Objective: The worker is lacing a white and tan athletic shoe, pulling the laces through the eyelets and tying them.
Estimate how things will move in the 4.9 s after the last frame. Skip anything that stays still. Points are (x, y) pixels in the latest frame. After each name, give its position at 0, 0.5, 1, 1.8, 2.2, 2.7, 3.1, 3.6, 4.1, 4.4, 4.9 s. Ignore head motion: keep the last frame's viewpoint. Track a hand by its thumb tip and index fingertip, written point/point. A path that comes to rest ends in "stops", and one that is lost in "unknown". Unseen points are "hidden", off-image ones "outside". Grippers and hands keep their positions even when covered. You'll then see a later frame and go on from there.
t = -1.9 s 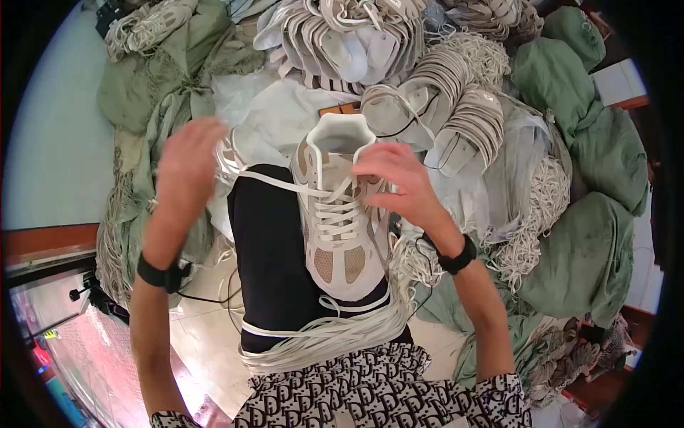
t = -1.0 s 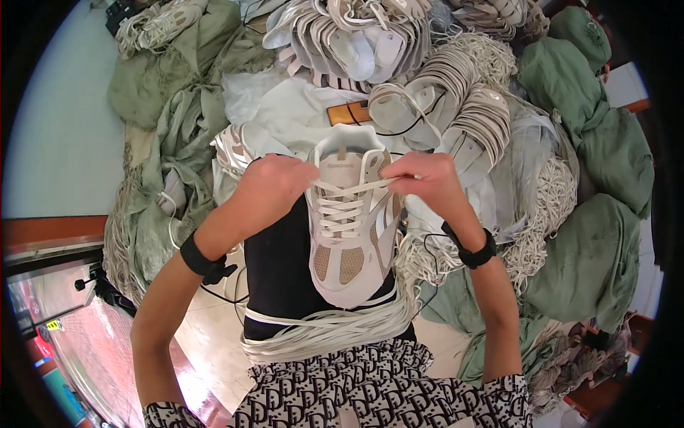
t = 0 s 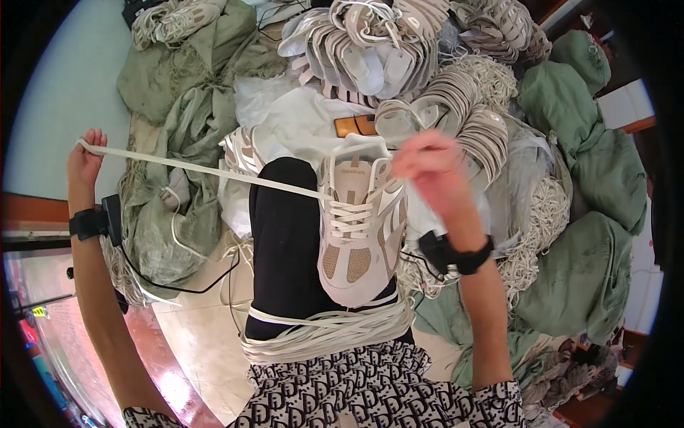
white flat shoelace: (344, 208) (351, 211) (350, 212) (352, 209) (352, 215) (348, 222) (344, 221) stops
left hand: (83, 134)/(91, 128) (78, 146)/(84, 141) (57, 156)/(63, 151) (259, 167)/(268, 158) (329, 185)/(333, 185) (329, 199)/(340, 190) (323, 197)/(330, 192) (326, 199)/(329, 196) (320, 198)/(325, 194) (319, 196)/(327, 190) (324, 200)/(328, 194)
right hand: (415, 161)/(405, 151) (619, 187)/(616, 180) (549, 179)/(547, 163) (375, 203)/(375, 201) (373, 201)/(378, 200) (368, 204)/(372, 202) (355, 201)/(358, 197) (351, 202)/(352, 198) (352, 200)/(352, 193) (347, 201)/(346, 191) (352, 199)/(352, 191)

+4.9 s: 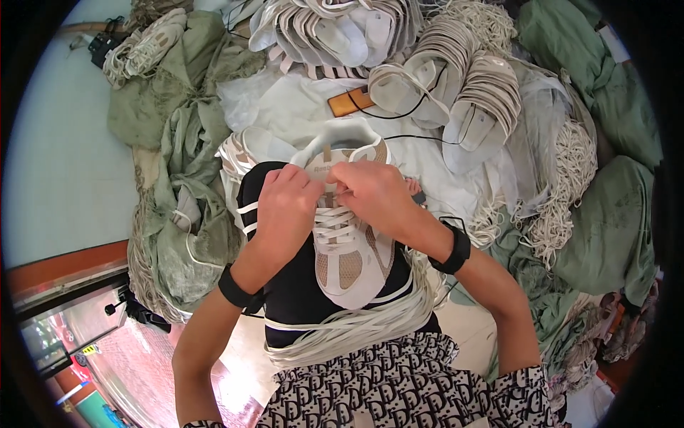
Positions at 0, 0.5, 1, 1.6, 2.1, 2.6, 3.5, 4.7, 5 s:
left hand: (313, 198)/(316, 191) (307, 192)/(314, 186) (308, 190)/(314, 188) (307, 193)/(319, 188) (313, 194)/(321, 189) (319, 199)/(328, 188) (324, 234)/(330, 217) (320, 210)/(319, 189) (321, 201)/(318, 184)
right hand: (342, 191)/(339, 183) (340, 187)/(331, 173) (338, 191)/(328, 178) (334, 185)/(327, 170) (342, 185)/(328, 169) (341, 196)/(322, 171) (342, 189)/(319, 161) (341, 179)/(346, 174) (341, 179)/(333, 169)

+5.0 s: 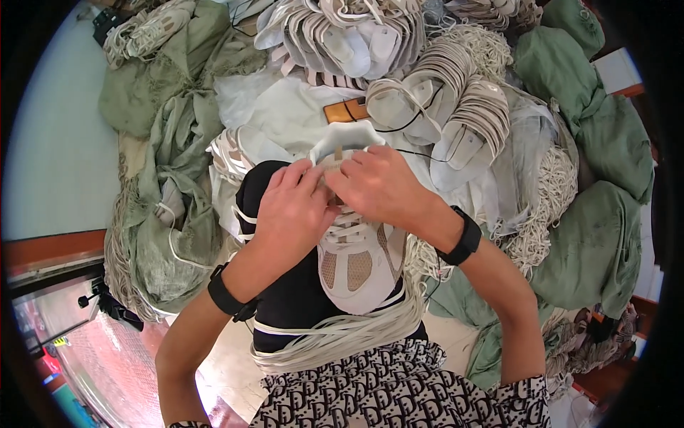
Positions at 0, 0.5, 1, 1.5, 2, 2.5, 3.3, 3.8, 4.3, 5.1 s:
left hand: (325, 207)/(324, 189) (326, 196)/(325, 185) (325, 195)/(324, 186) (327, 195)/(323, 190) (328, 191)/(329, 188) (327, 188)/(327, 178) (326, 198)/(328, 181) (325, 201)/(325, 187) (324, 197)/(324, 188) (321, 185)/(320, 175)
right hand: (347, 186)/(341, 175) (355, 193)/(336, 175) (355, 193)/(348, 190) (364, 192)/(351, 186) (360, 200)/(352, 197) (349, 189)/(346, 186) (353, 192)/(347, 183) (353, 195)/(343, 180) (354, 199)/(347, 181) (352, 190)/(341, 176)

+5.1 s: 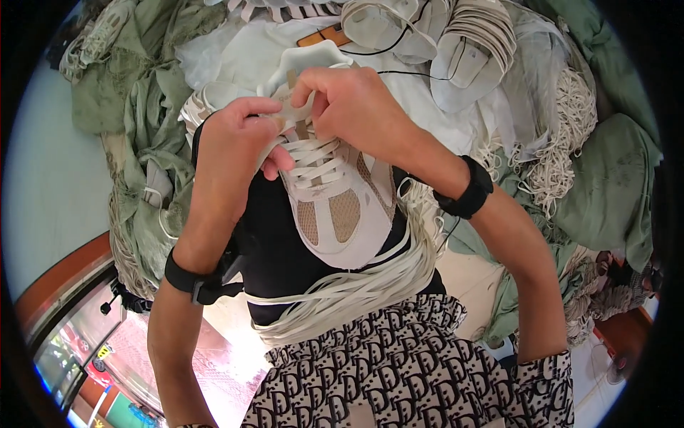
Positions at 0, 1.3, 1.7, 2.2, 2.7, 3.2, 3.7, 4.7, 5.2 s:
white flat shoelace: (313, 160) (316, 152) (316, 154) (317, 158) (319, 149) (254, 209) (325, 141) (321, 160) (320, 152)
left hand: (274, 122)/(277, 111) (286, 116)/(287, 97) (288, 119)/(287, 100) (286, 131)/(288, 107) (304, 181)/(308, 155) (317, 202)/(316, 183) (308, 199)/(314, 172) (287, 136)/(289, 126) (288, 128)/(285, 114)
right hand: (320, 120)/(302, 105) (317, 101)/(302, 95) (301, 98)/(300, 98) (326, 118)/(312, 108) (317, 114)/(303, 99) (280, 134)/(259, 111) (276, 94)/(242, 68) (301, 109)/(292, 89) (320, 115)/(266, 88)

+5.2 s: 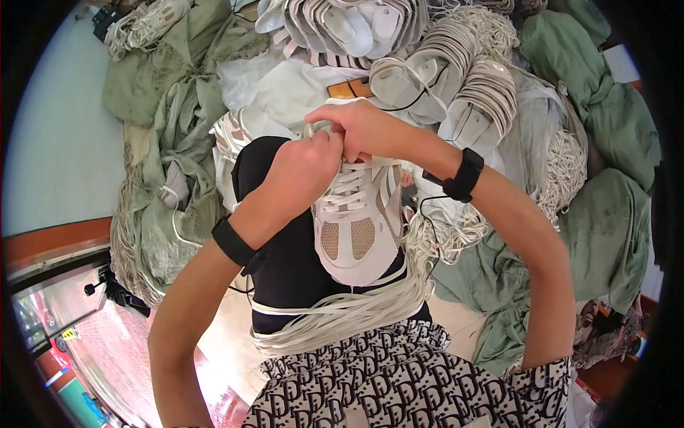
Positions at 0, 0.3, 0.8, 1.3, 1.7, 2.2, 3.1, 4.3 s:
left hand: (323, 162)/(324, 150) (323, 151)/(329, 139) (153, 121)/(152, 115) (126, 133)/(128, 125) (308, 155)/(322, 147) (262, 129)/(260, 128) (179, 147)/(180, 141) (103, 190)/(106, 186)
right hand: (351, 157)/(311, 125) (365, 156)/(321, 130) (473, 99)/(450, 69) (545, 115)/(532, 94) (358, 165)/(342, 158) (468, 115)/(462, 104) (494, 147)/(491, 146) (586, 157)/(582, 153)

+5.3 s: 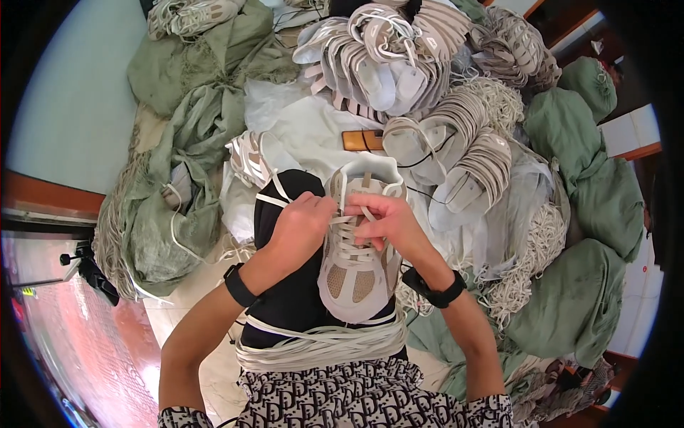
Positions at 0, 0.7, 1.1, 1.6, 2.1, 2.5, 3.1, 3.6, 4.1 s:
white and tan athletic shoe: (357, 240) (364, 242) (361, 241) (357, 244) (360, 243) (361, 240) (362, 247) (372, 246) (362, 245)
white flat shoelace: (346, 233) (351, 246) (350, 245) (348, 248) (353, 246) (352, 252) (354, 247) (362, 260) (359, 240)
left hand: (324, 213)/(328, 212) (326, 231)/(339, 215) (323, 224)/(322, 219) (331, 228)/(335, 223) (364, 215)/(362, 214) (372, 223)/(371, 225) (355, 224)/(349, 220) (410, 216)/(411, 217) (414, 163)/(413, 175)
right hand: (358, 231)/(348, 200) (357, 256)/(350, 229) (403, 232)/(397, 215) (368, 268)/(363, 264) (380, 238)/(383, 239) (378, 234)/(385, 236) (379, 235)/(380, 207) (345, 235)/(354, 225) (364, 209)/(365, 205)

